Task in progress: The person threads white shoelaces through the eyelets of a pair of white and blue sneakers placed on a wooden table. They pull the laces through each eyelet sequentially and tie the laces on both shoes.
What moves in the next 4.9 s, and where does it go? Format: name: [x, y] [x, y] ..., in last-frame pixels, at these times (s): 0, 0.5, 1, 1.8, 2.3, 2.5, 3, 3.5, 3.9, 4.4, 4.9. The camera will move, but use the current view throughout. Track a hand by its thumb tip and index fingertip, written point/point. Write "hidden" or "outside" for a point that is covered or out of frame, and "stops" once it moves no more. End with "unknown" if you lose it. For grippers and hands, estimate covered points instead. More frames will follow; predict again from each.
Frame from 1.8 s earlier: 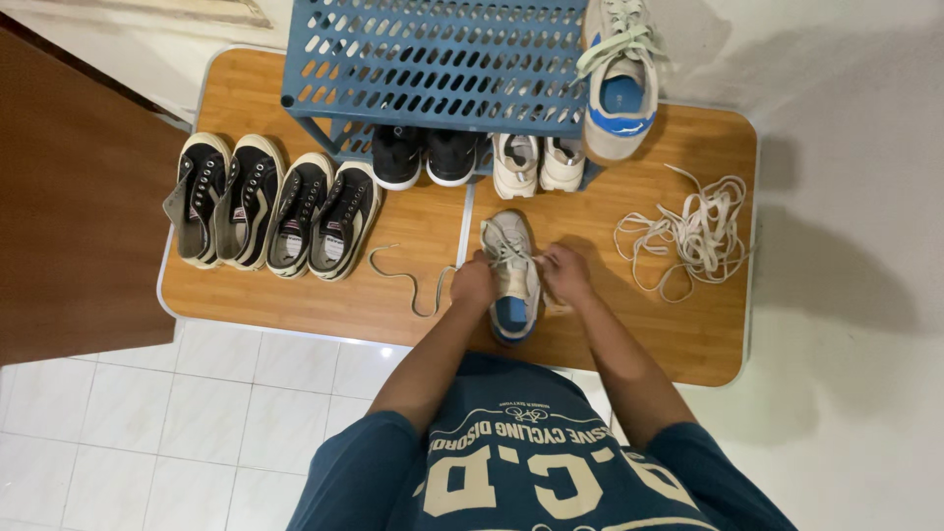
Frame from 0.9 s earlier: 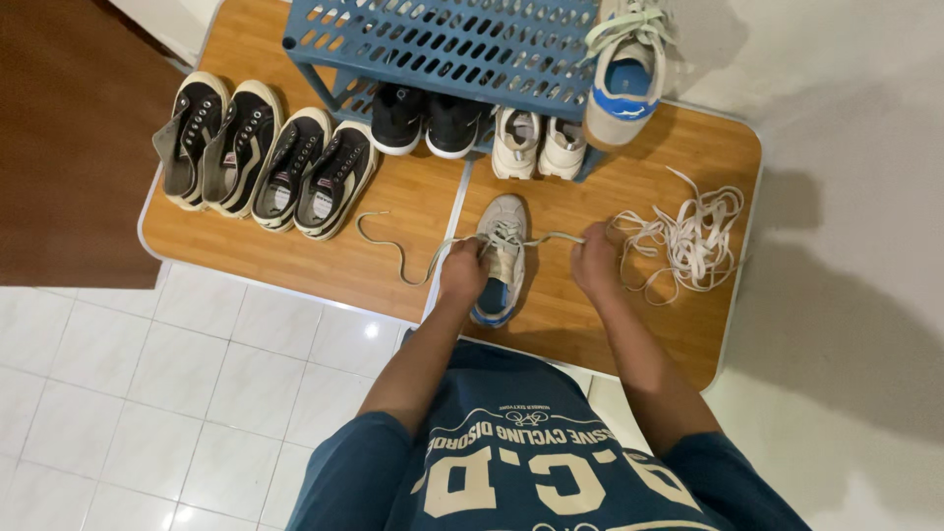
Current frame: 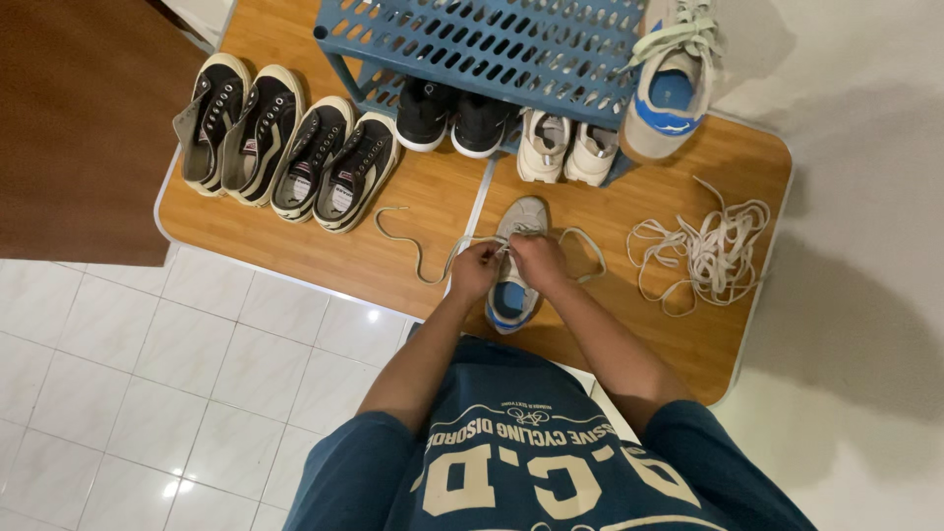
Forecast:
white and blue sneaker: [518, 265] [518, 262] [517, 257] [520, 253] [529, 244] stops
white shoelace: [503, 245] [503, 243] [480, 238] [512, 237] [523, 227] [519, 227] [511, 229] [524, 227] [519, 227] [512, 220] [508, 220]
left hand: [500, 253]/[499, 248] [495, 248]/[495, 247] [390, 207]/[388, 206] [493, 252]/[486, 250] [512, 239]/[510, 233] [497, 253]/[488, 251] [485, 255]/[471, 261] [517, 236]/[511, 235] [512, 216]/[516, 229] [503, 198]/[502, 212] [485, 192]/[490, 195]
right hand: [510, 249]/[515, 250] [509, 250]/[512, 247] [546, 254]/[569, 248] [549, 251]/[550, 265] [551, 250]/[550, 268] [561, 249]/[556, 267] [558, 246]/[559, 264] [552, 248]/[555, 252] stops

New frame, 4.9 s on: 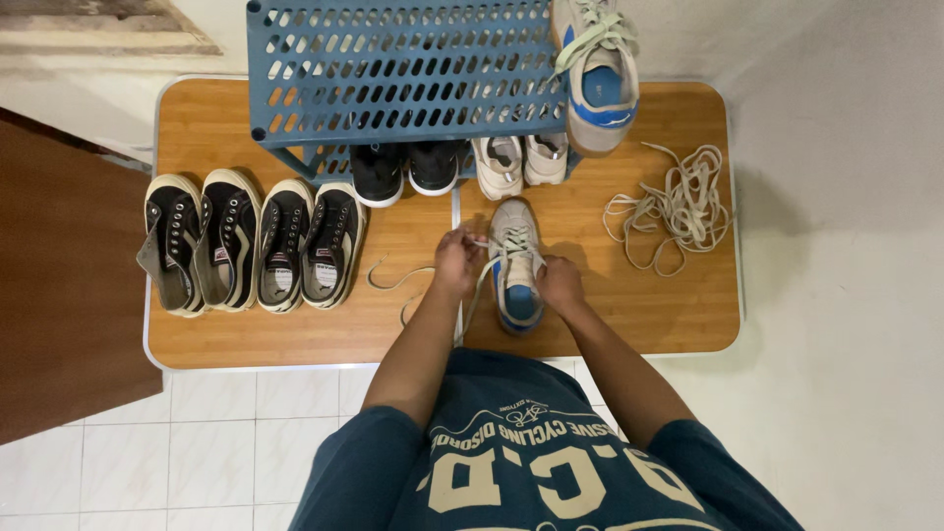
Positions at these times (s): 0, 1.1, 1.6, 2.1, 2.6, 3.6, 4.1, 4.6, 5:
white shoelace: [488, 248] [492, 254] [496, 239] [502, 245] [506, 252] [515, 243] [522, 257] [538, 252] [530, 253]
left hand: [459, 228]/[464, 229] [450, 266]/[452, 269] [504, 223]/[510, 228] [494, 235]/[503, 217] [516, 248]/[513, 241] [527, 254]/[524, 252] [516, 268]/[508, 240] [506, 266]/[493, 254] [504, 265]/[486, 261]
right hand: [542, 265]/[545, 268] [528, 207]/[515, 214] [500, 248]/[495, 254] [518, 222]/[515, 233] [520, 241]/[523, 244] [539, 260]/[537, 258] [555, 250]/[552, 249] [632, 235]/[630, 236] [573, 256]/[570, 254]

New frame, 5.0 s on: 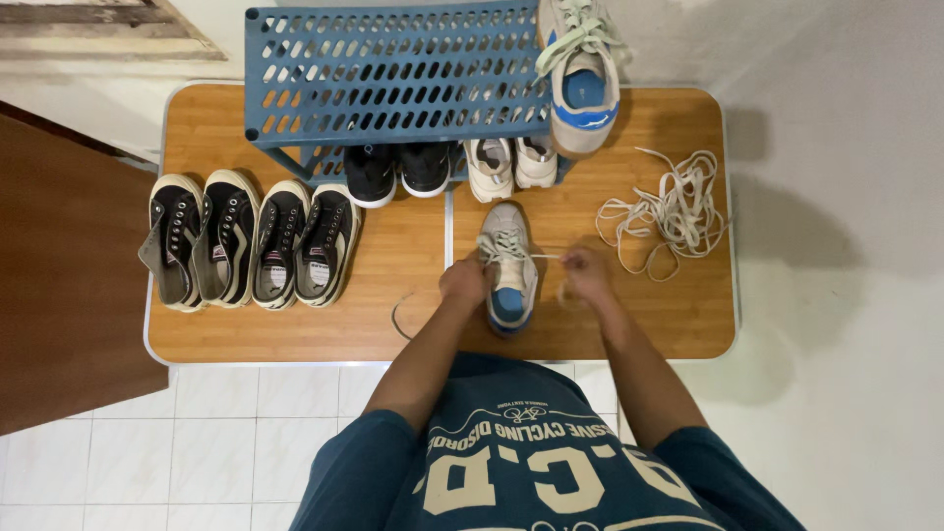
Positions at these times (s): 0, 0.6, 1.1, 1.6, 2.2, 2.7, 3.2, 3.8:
white shoelace: [524, 255] [529, 255] [493, 255] [490, 259] stops
left hand: [496, 266]/[479, 263] [491, 271]/[484, 257] [482, 271]/[481, 265] [483, 273]/[482, 268] [481, 268]/[482, 267] [378, 251]/[386, 255] [446, 280]/[440, 274] [478, 293]/[474, 293]
right hand: [565, 258]/[563, 256] [620, 248]/[630, 242] [516, 257]/[508, 250] [501, 264]/[501, 266] [499, 272]/[499, 266] [541, 264]/[545, 270] stops

